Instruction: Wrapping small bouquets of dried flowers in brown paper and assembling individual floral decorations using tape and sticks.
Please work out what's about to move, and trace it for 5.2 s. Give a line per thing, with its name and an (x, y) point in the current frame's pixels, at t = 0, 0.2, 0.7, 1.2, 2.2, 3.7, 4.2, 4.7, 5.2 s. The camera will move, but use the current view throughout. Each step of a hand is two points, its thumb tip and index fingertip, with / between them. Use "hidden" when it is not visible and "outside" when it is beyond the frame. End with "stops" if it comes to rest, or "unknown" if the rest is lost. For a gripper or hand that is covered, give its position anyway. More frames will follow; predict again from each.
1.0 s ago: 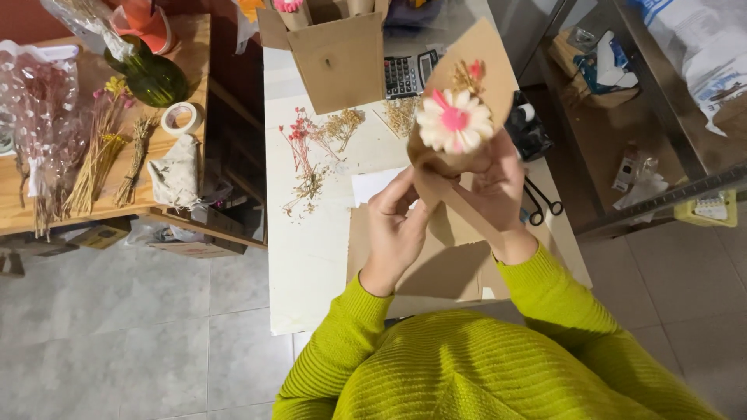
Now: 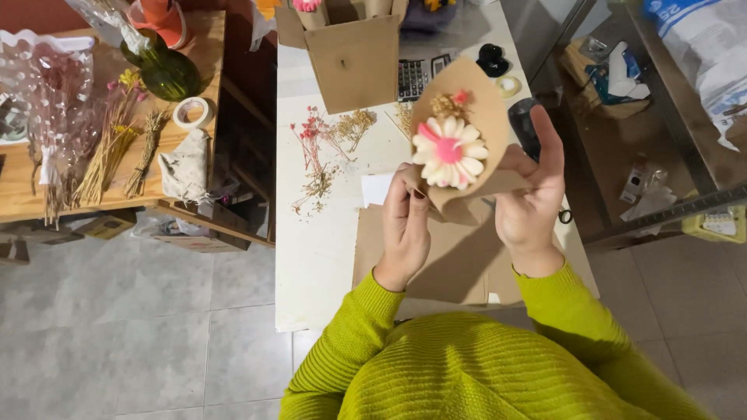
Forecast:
small bouquet with cream and pink flower: (449, 146) (456, 133) (394, 121) (384, 143) (403, 189) (395, 198) (400, 193) (381, 186) (378, 192)
brown wrapping paper sheet: (465, 187) (465, 178) (432, 169) (419, 195) (435, 240) (415, 238) (412, 240) (400, 239) (399, 241)
left hand: (421, 191)/(425, 189) (424, 187)/(428, 172) (430, 197)/(398, 138) (398, 197)/(391, 157) (421, 249)/(411, 184) (388, 208)/(408, 159) (390, 202)/(411, 187) (392, 197)/(403, 191) (381, 207)/(404, 191)
right hand: (486, 178)/(535, 116) (490, 174)/(537, 112) (504, 191)/(560, 131) (490, 293)/(526, 213) (435, 193)/(425, 174) (428, 236)/(466, 181) (432, 234)/(448, 202) (433, 234)/(434, 213) (429, 236)/(431, 216)

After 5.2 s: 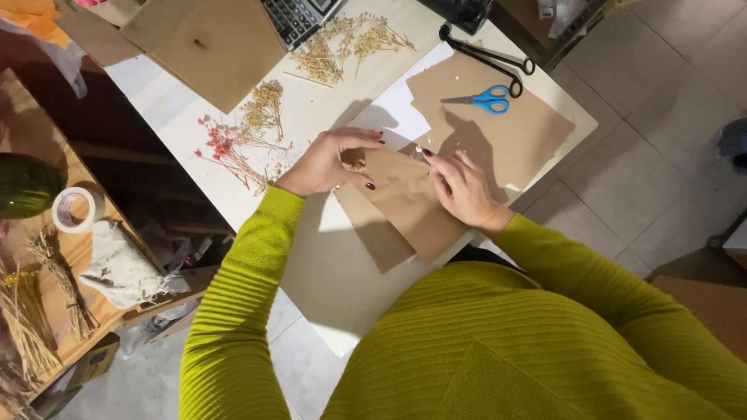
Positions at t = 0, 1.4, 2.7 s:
left hand: (367, 178)/(380, 146) (357, 185)/(355, 144) (355, 187)/(355, 183)
right hand: (435, 175)/(429, 154) (396, 193)/(409, 135) (418, 187)/(400, 163)

